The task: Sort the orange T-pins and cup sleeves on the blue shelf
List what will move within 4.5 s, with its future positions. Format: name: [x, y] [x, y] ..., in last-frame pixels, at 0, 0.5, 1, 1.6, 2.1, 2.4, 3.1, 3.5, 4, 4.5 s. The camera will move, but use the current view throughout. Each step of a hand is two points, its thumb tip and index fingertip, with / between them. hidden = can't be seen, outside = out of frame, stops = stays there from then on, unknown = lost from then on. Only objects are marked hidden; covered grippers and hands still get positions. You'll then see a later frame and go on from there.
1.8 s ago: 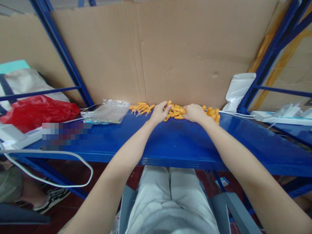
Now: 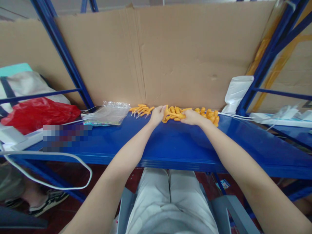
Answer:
orange T-pin: [167, 110] [167, 115] [167, 114] [165, 111] [158, 111] [158, 111] [160, 113] hidden hidden hidden
orange cup sleeve: [181, 116] [182, 117] [183, 115] [183, 112] [196, 111] [197, 115] hidden hidden hidden hidden
left hand: [166, 106]/[166, 112] [168, 114]/[167, 114] [168, 113]/[166, 114] [165, 109]/[164, 113] [157, 106]/[158, 109] [158, 107]/[158, 110] [162, 107]/[161, 111] [165, 107]/[164, 111] [166, 107]/[166, 109] [179, 120]/[176, 122]
right hand: [179, 120]/[180, 120] [179, 120]/[179, 117] [182, 118]/[178, 113] [187, 113]/[183, 111] [192, 115]/[194, 114] [197, 123]/[196, 122] [184, 113]/[180, 109] [172, 120]/[162, 111] [174, 118]/[166, 110] [177, 116]/[173, 109]

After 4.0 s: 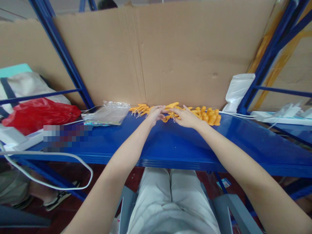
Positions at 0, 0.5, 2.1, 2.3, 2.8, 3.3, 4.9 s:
left hand: [167, 106]/[166, 108] [179, 119]/[177, 121] unknown
right hand: [174, 117]/[166, 109] [178, 115]/[173, 108] [176, 121]/[173, 116] [176, 122]/[172, 116] [176, 122]/[172, 116] [175, 122]/[171, 117] [176, 126]/[172, 123]

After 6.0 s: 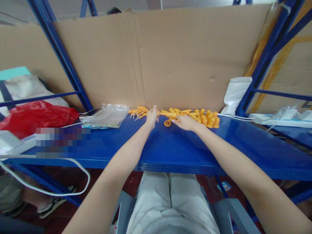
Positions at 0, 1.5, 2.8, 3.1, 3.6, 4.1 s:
orange T-pin: [159, 114] [167, 114] [165, 111] [165, 110] [168, 112] [166, 111]
orange cup sleeve: [172, 115] [183, 112] [181, 115] [178, 112] [180, 118] [178, 112]
left hand: [155, 104]/[159, 110] [169, 118]/[172, 116] [165, 112]/[165, 109] [165, 111]/[164, 109] [168, 113]/[170, 111] [166, 110]/[166, 109]
right hand: [171, 120]/[173, 121] [183, 106]/[182, 110] [177, 117]/[176, 114] [182, 113]/[178, 111] [176, 120]/[177, 119] [180, 114]/[179, 112]

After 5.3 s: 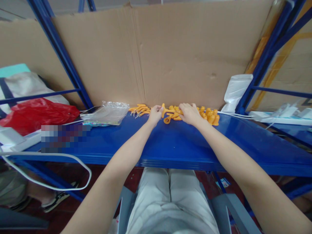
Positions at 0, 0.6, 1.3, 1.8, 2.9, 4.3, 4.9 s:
orange cup sleeve: [178, 111] [180, 110] [186, 112] [188, 114] hidden hidden hidden
left hand: [164, 107]/[163, 109] [162, 107]/[162, 108] [158, 105]/[158, 107] [158, 106]/[159, 107] [163, 107]/[163, 108] [170, 113]/[169, 112] [172, 114]/[172, 114]
right hand: [180, 113]/[178, 110] [180, 112]/[180, 108] [184, 114]/[183, 110] [188, 120]/[185, 116] [168, 128]/[161, 118] [173, 117]/[169, 112] [173, 119]/[168, 114]

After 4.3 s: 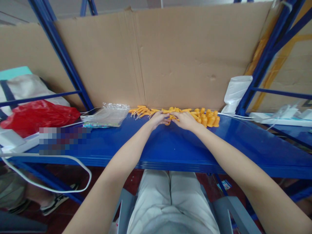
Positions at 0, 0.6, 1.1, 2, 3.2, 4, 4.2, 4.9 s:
orange T-pin: hidden hidden hidden [169, 117] [169, 117] [164, 119] [163, 123] [164, 118]
orange cup sleeve: [167, 122] [167, 122] [167, 122] [167, 122] [167, 122] [171, 125] [170, 126] [175, 119]
left hand: [170, 114]/[169, 113] [172, 115]/[172, 116] [173, 120]/[172, 123] [154, 113]/[153, 113] [149, 115]/[153, 113] [162, 121]/[163, 118] [162, 122]/[163, 118] [164, 118]/[163, 115]
right hand: [173, 119]/[169, 113] [173, 121]/[168, 116] [178, 118]/[174, 111] [177, 120]/[174, 112] [175, 123]/[171, 117] [170, 122]/[168, 125] [169, 126]/[168, 125] [176, 120]/[175, 117]

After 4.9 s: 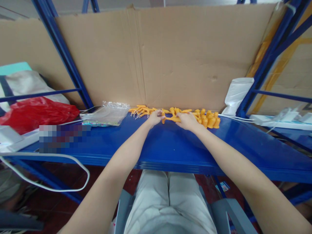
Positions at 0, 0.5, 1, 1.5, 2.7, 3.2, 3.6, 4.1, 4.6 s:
left hand: [164, 118]/[163, 115] [160, 117]/[161, 114] [162, 116]/[162, 115] [161, 114]/[162, 114] stops
right hand: [176, 121]/[175, 117] [173, 120]/[173, 118] [174, 119]/[174, 117] [172, 111]/[175, 117] [170, 119]/[171, 117] [170, 119]/[170, 115] [169, 119]/[170, 119] [170, 117]/[172, 120] [169, 119]/[167, 117]

